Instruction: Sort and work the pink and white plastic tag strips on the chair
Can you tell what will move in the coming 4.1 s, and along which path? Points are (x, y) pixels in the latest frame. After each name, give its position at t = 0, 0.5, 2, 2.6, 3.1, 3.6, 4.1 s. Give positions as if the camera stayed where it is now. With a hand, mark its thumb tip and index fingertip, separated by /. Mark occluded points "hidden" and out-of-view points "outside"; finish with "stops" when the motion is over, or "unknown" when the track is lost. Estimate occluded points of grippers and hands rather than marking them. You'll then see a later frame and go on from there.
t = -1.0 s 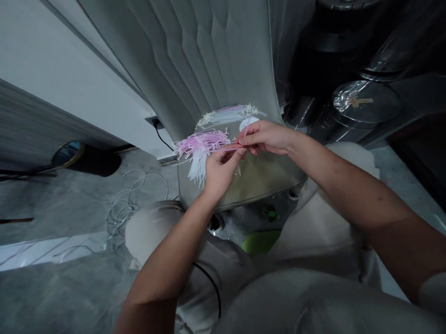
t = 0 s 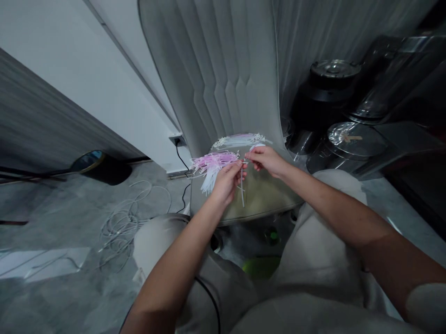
pink plastic strip: (247, 157) (262, 136) (260, 147) (260, 147) (260, 147) (260, 148) (263, 140)
pink and white strip pair: (242, 181) (240, 166) (250, 155) (250, 155) (248, 154) (249, 153) (244, 147)
left hand: (243, 161)/(244, 161) (248, 156)/(249, 160) (256, 152)/(256, 154) (257, 153)/(255, 155) (256, 152)/(255, 154) (255, 152)/(254, 153) (249, 145)/(248, 148)
right hand: (243, 154)/(250, 158) (259, 146)/(260, 146) (259, 152)/(260, 154) (260, 149)/(260, 150) (260, 151)/(261, 152) (261, 151)/(261, 153) (261, 144)/(262, 145)

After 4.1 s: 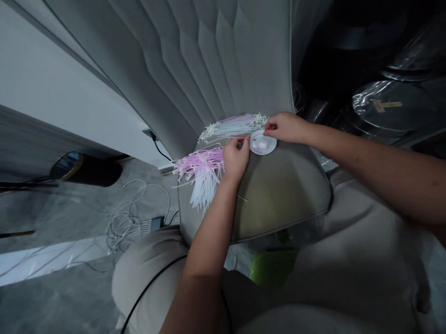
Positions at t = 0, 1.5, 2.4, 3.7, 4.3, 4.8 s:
pink plastic strip: (267, 126) (276, 129) (299, 141) (273, 156) (270, 163) (265, 161)
pink and white strip pair: (241, 140) (265, 146) (291, 172) (269, 182) (260, 187) (261, 186)
left hand: (248, 137)/(247, 140) (269, 140)/(270, 143) (303, 158)/(297, 161) (273, 172)/(278, 190) (260, 179)/(269, 199) (267, 180)/(275, 193)
right hand: (265, 134)/(266, 133) (273, 131)/(277, 133) (292, 147)/(293, 152) (272, 170)/(275, 168) (264, 174)/(266, 176) (264, 172)/(267, 177)

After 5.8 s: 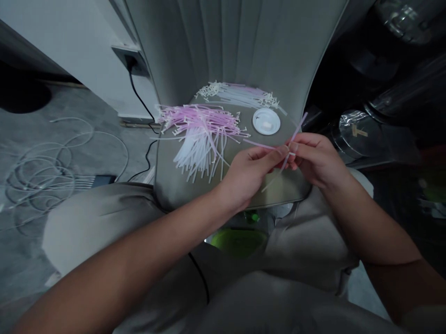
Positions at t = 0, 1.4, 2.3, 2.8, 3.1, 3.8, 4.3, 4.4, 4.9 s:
pink plastic strip: (298, 130) (320, 140) (313, 150) (322, 146) (327, 138) (279, 115) (275, 123) (274, 124) (283, 111)
pink and white strip pair: (280, 156) (281, 150) (277, 158) (294, 167) (295, 157) (265, 165) (261, 157) (262, 161) (260, 145)
left hand: (290, 144)/(292, 161) (285, 133)/(285, 142) (280, 133)/(276, 129) (290, 151)/(285, 169) (292, 148)/(293, 152) (264, 131)/(266, 149) (265, 137)/(269, 149) (266, 139)/(270, 150) (259, 126)/(262, 140)
right hand: (286, 145)/(284, 152) (295, 142)/(293, 138) (284, 165)/(282, 163) (294, 158)/(291, 160) (301, 144)/(298, 150) (272, 121)/(268, 120) (267, 128)/(268, 129) (266, 128)/(268, 129) (271, 118)/(269, 116)

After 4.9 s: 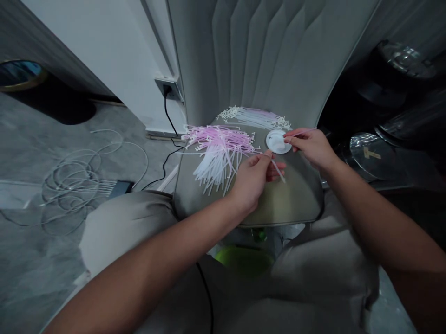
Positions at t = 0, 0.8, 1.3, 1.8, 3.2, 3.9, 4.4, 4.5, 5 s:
pink plastic strip: (295, 135) (306, 150) (303, 156) (303, 158) (324, 141) (310, 148) (296, 150) (299, 149) (303, 145)
pink and white strip pair: (275, 165) (277, 159) (274, 160) (272, 160) (280, 166) (273, 167) (274, 163) (277, 163) (289, 176)
left hand: (275, 149)/(276, 161) (286, 158)/(289, 159) (286, 157)/(288, 161) (284, 155)/(288, 163) (288, 152)/(289, 163) (275, 159)/(269, 170) (275, 153)/(273, 166) (278, 154)/(275, 167) (287, 164)/(289, 177)
right hand: (284, 140)/(282, 138) (288, 153)/(283, 150) (287, 157)/(279, 153) (286, 159)/(276, 154) (298, 149)/(297, 149) (285, 158)/(290, 160) (277, 169)/(281, 168) (280, 167)/(285, 168) (287, 165)/(293, 167)

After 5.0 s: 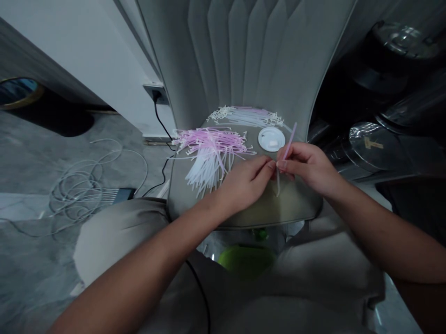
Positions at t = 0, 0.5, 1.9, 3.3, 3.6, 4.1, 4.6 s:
pink plastic strip: (289, 143) (302, 133) (301, 148) (311, 148) stops
pink and white strip pair: (277, 176) (288, 175) (270, 164) (277, 169) stops
left hand: (274, 163)/(278, 177) (279, 161)/(289, 176) (269, 155)/(274, 173) (276, 163)/(279, 183) stops
right hand: (274, 166)/(282, 166) (285, 151)/(287, 157) (276, 157)/(271, 156) (284, 158)/(280, 161) stops

